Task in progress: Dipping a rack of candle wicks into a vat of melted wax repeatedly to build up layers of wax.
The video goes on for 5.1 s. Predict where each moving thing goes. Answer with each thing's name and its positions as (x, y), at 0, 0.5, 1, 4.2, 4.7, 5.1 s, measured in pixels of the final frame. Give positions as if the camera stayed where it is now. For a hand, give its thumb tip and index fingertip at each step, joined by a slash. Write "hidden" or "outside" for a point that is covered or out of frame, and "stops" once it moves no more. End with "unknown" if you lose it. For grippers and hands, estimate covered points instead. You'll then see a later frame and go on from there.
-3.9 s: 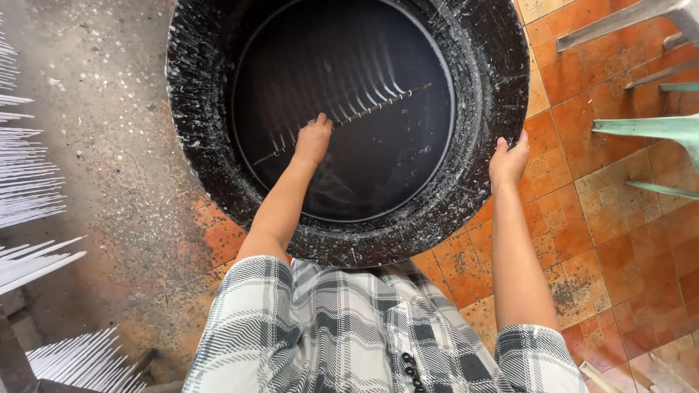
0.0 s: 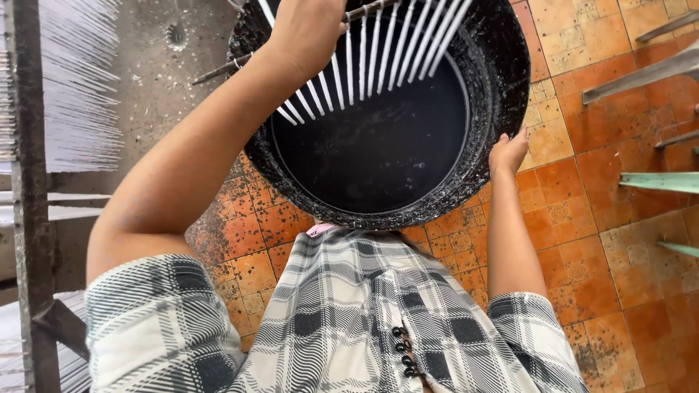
wooden rod with hanging white candle wicks: hidden (365, 68) (367, 106) hidden hidden hidden

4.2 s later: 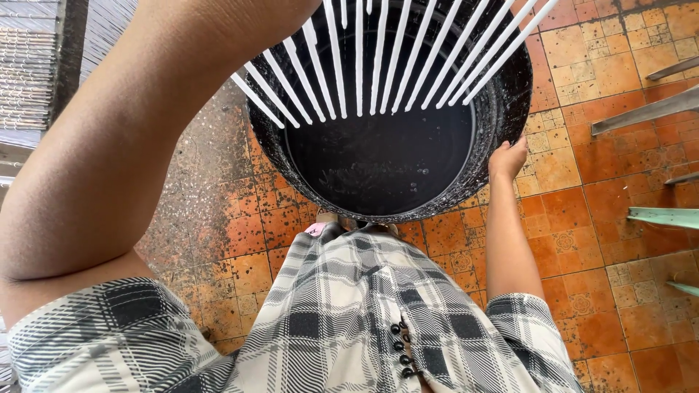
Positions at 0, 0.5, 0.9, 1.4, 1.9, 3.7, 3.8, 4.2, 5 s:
wooden rod with hanging white candle wicks: hidden hidden hidden (363, 58) (362, 72) (387, 119) (386, 124) (367, 121) (319, 105)
right hand: (505, 146)/(517, 138) (503, 147)/(517, 140) (502, 148)/(520, 140) (500, 150)/(519, 142) (501, 149)/(517, 143) (431, 72)/(431, 68) (427, 89)/(429, 82) (417, 106)/(415, 97) (373, 102)/(371, 93)

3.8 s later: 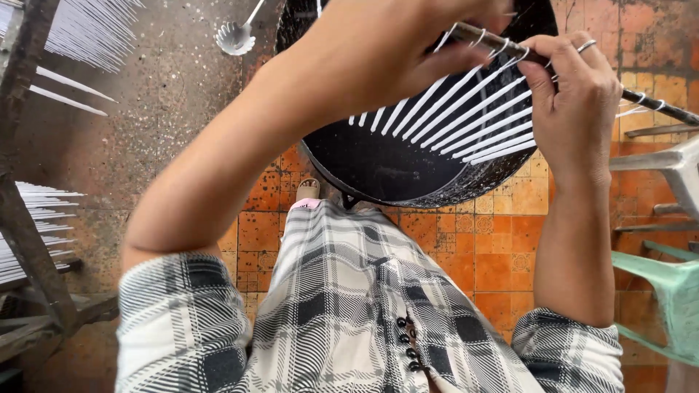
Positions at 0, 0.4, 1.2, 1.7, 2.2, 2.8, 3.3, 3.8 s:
wooden rod with hanging white candle wicks: (464, 82) (433, 78) (384, 49) (394, 55) (409, 57) (402, 39) (403, 43) (395, 63)
right hand: (524, 53)/(529, 45) (493, 74)/(495, 63) (448, 58)/(450, 47) (460, 67)/(465, 51) (471, 67)/(476, 56) (449, 45)/(450, 38) (433, 47)/(434, 44) (419, 71)/(420, 68)

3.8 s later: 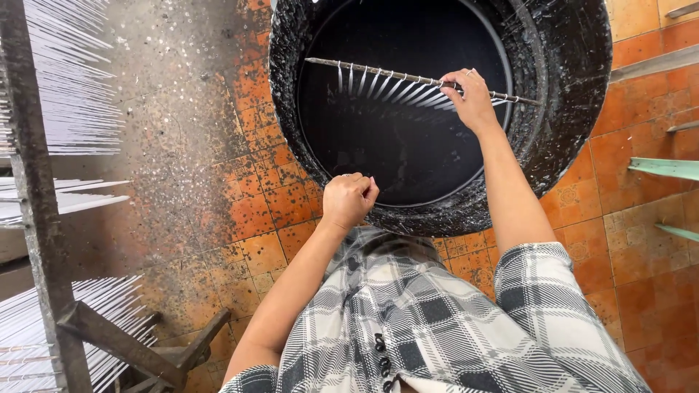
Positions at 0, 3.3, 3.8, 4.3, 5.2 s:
wooden rod with hanging white candle wicks: (413, 86) (453, 128) (421, 83) (409, 74) (447, 91)
right hand: (443, 88)/(444, 84) (537, 123)/(550, 100) (475, 78)/(484, 70) (437, 76)/(443, 74) (535, 78)/(547, 67)

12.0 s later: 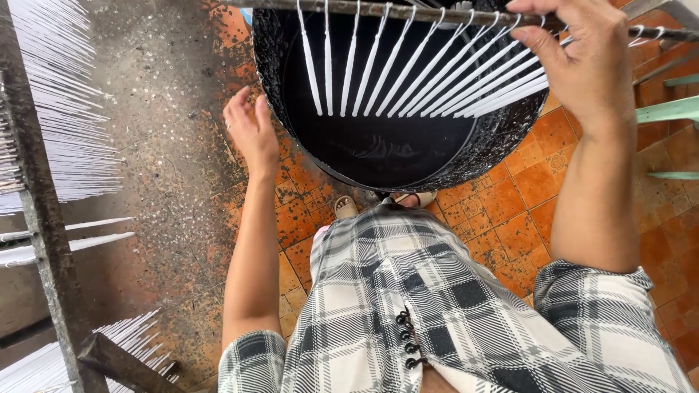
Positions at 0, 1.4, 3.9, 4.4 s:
wooden rod with hanging white candle wicks: (431, 55) (383, 49) hidden hidden
left hand: (258, 99)/(248, 90) (275, 102)/(255, 74) unknown
right hand: (511, 25)/(514, 7) (400, 52)/(400, 46) unknown

